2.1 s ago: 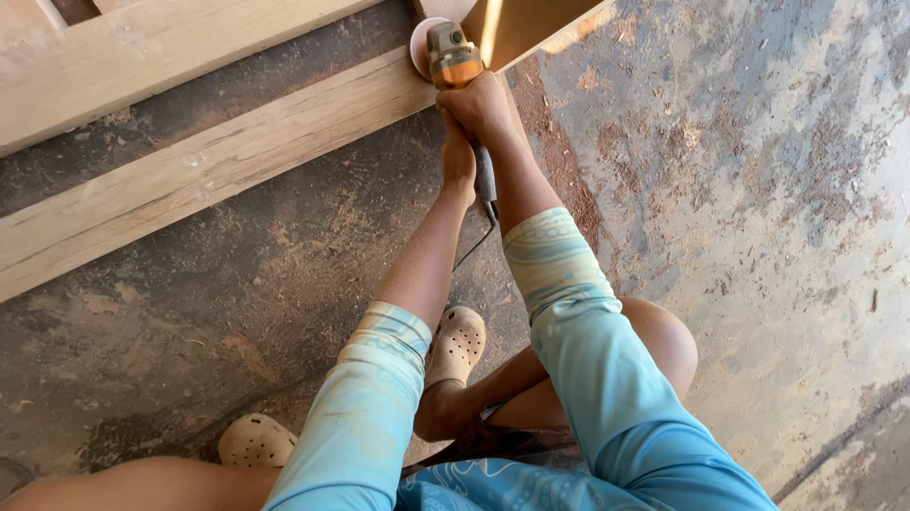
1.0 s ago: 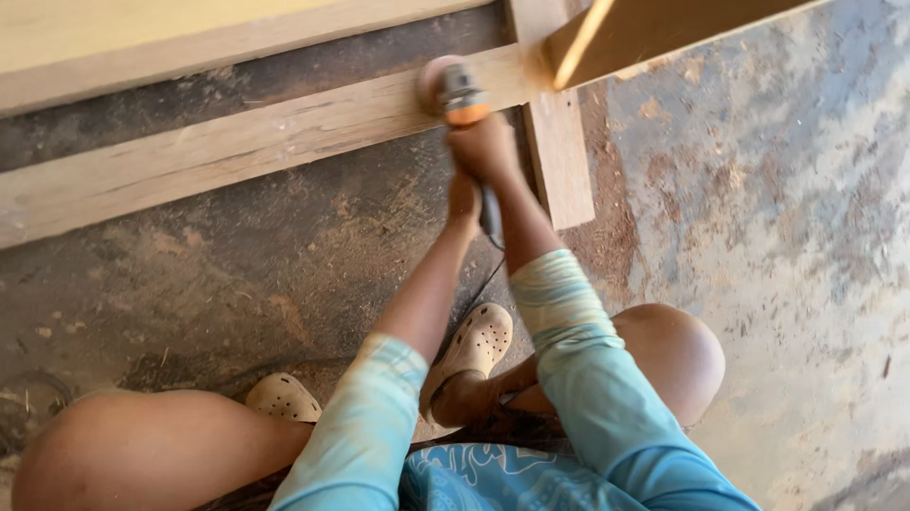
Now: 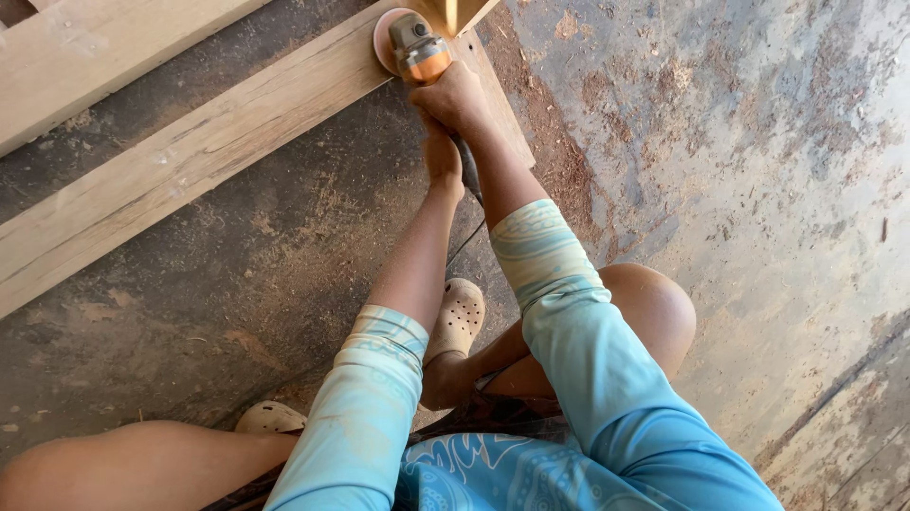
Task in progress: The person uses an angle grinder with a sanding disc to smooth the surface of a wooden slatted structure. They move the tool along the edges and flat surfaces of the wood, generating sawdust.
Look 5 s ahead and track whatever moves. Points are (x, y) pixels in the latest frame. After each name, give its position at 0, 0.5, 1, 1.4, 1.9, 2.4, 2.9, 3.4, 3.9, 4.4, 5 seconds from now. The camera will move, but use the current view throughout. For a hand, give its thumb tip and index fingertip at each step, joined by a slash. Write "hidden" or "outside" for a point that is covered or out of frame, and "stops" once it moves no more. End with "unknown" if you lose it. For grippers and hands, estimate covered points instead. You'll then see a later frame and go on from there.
orange and grey angle grinder: (431, 71) (466, 95) (502, 108) (488, 116) (537, 182) (512, 115) (498, 125) (525, 152) (478, 85) (501, 146) (477, 97)
left hand: (420, 117)/(459, 128) (454, 133)/(487, 149) (485, 139)/(511, 159) (469, 149)/(500, 168) (515, 199)/(525, 229) (487, 137)/(495, 168) (474, 146)/(482, 165) (498, 157)/(490, 187) (449, 101)/(448, 122) (473, 152)/(471, 179) (450, 103)/(447, 120)
right hand: (416, 98)/(433, 89) (450, 120)/(466, 112) (485, 129)/(496, 128) (468, 138)/(487, 128) (514, 191)/(523, 189) (485, 128)/(501, 132) (476, 135)/(490, 144) (507, 150)/(518, 164) (462, 94)/(472, 106) (484, 146)/(495, 161) (459, 98)/(471, 114)

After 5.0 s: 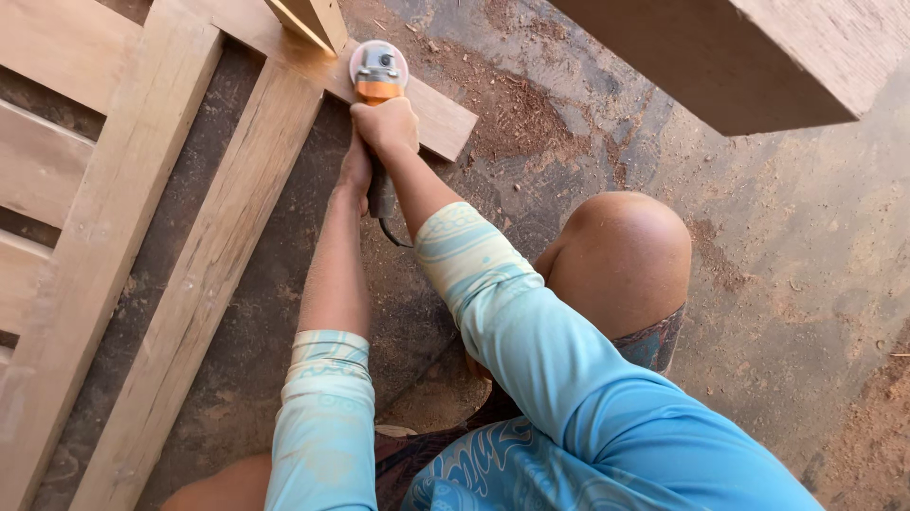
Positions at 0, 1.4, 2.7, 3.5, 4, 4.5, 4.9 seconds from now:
orange and grey angle grinder: (378, 95) (374, 113) (300, 135) (201, 344) (234, 317) (283, 224) (221, 329)
left hand: (353, 118)/(375, 128) (356, 138)/(383, 152) (295, 171)/(349, 163) (228, 370)/(261, 328) (261, 336)/(300, 299) (294, 252)/(347, 240) (245, 352)/(296, 318)
right hand: (358, 108)/(383, 113) (358, 129)/(384, 132) (286, 166)/(311, 152) (198, 380)/(211, 354) (234, 348)/(243, 325) (269, 263)/(284, 244) (217, 368)/(228, 350)

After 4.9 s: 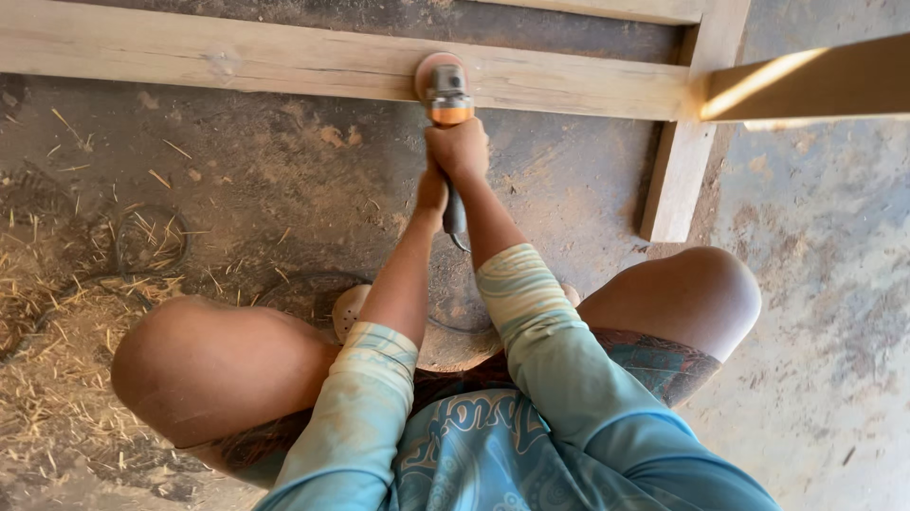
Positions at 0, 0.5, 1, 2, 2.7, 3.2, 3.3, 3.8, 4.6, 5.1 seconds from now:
orange and grey angle grinder: (451, 118) (443, 85) (534, 93) (517, 81) (653, 114) (456, 83) (400, 72) (133, 56) (429, 84) (427, 78)
left hand: (427, 146)/(462, 175) (425, 123)/(468, 145) (509, 121)/(526, 159) (493, 119)/(516, 124) (622, 123)/(622, 147) (432, 114)/(464, 123) (379, 108)/(419, 118) (139, 110)/(207, 109) (409, 112)/(441, 146) (395, 99)/(431, 144)
right hand: (433, 136)/(443, 136) (430, 109)/(440, 108) (515, 107)/(527, 110) (511, 102)/(524, 95) (631, 121)/(637, 108) (438, 102)/(450, 97) (384, 97)/(401, 92) (104, 82)/(135, 72) (401, 99)/(414, 97) (397, 89)/(410, 94)

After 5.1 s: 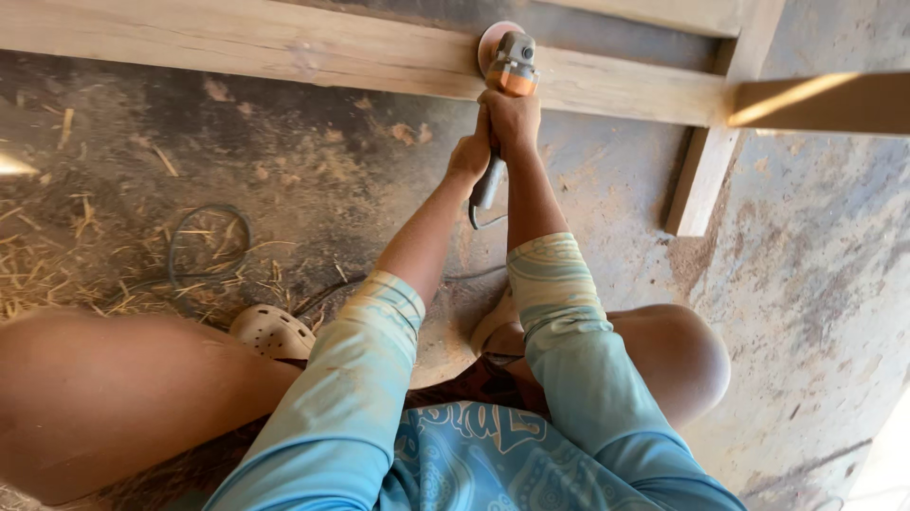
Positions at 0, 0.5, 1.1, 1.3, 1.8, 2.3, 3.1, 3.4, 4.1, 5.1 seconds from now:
orange and grey angle grinder: (513, 88) (355, 65) (224, 55) (308, 56) (502, 84) (340, 94) (378, 115) (295, 92) (394, 106) (479, 166)
left hand: (482, 108)/(501, 149) (335, 97)/(377, 112) (215, 105)/(280, 101) (289, 100)/(345, 106) (473, 104)/(494, 147) (322, 129)/(370, 151) (354, 145)/(394, 171) (270, 127)/(324, 138) (366, 132)/(403, 152) (438, 222)/(456, 253)
right hand: (488, 99)/(495, 103) (330, 88)/(347, 88) (201, 89)/(235, 74) (292, 85)/(316, 81) (476, 98)/(484, 95) (318, 114)/(335, 118) (352, 133)/(371, 134) (264, 116)/(296, 113) (364, 123)/(389, 124) (450, 173)/(455, 176)

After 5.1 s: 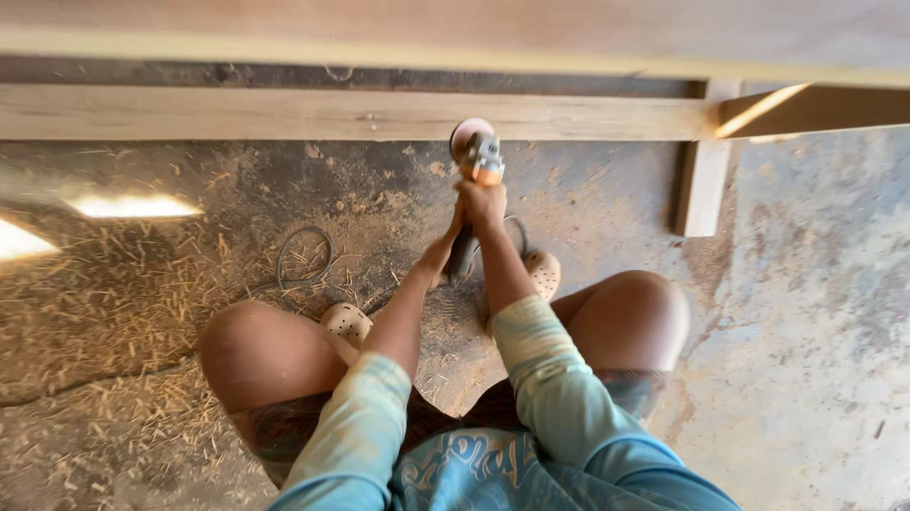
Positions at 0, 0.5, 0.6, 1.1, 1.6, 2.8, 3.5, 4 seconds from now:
orange and grey angle grinder: (482, 179) (593, 318) (645, 342) outside hidden outside outside hidden
black power cord: (304, 281) (304, 281) (304, 281) (304, 281) (304, 281) (304, 281) outside outside
left hand: (455, 220)/(473, 246) (543, 375)/(527, 403) (567, 408)/(532, 432) outside unknown
right hand: (461, 184)/(466, 187) (579, 317)/(596, 296) (627, 344)/(640, 312) outside outside outside unknown

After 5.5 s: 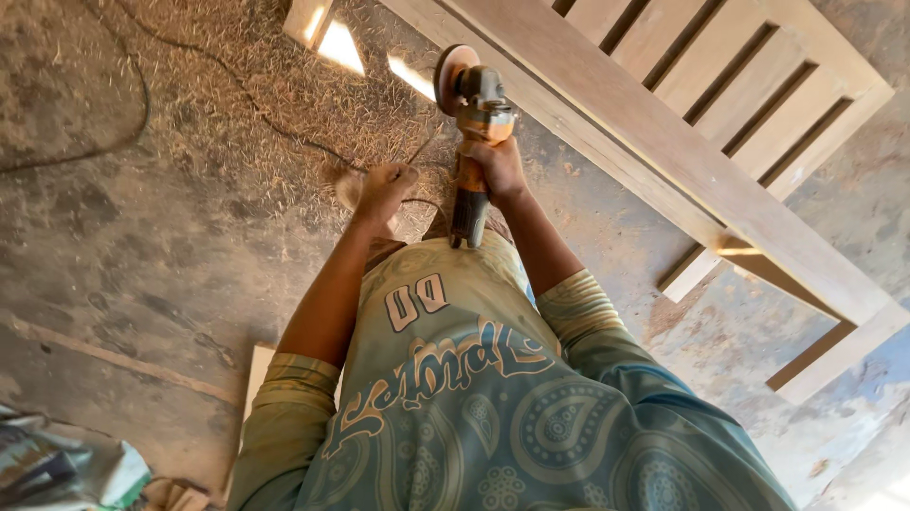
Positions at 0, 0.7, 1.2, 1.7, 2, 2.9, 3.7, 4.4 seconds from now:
orange and grey angle grinder: (478, 142) (383, 117) (402, 103) (369, 90) (361, 71) (439, 58) outside outside
black power cord: (363, 170) (269, 126) stops
left hand: (416, 175)/(415, 184) (352, 189)/(376, 180) (387, 176)/(399, 159) (354, 195)/(379, 172) (339, 160)/(355, 153) (424, 75)/(431, 89) unknown
right hand: (466, 151)/(467, 134) (354, 111)/(360, 109) (369, 106)/(370, 93) (339, 86)/(344, 77) (338, 63)/(345, 54) (423, 58)/(430, 61) outside outside

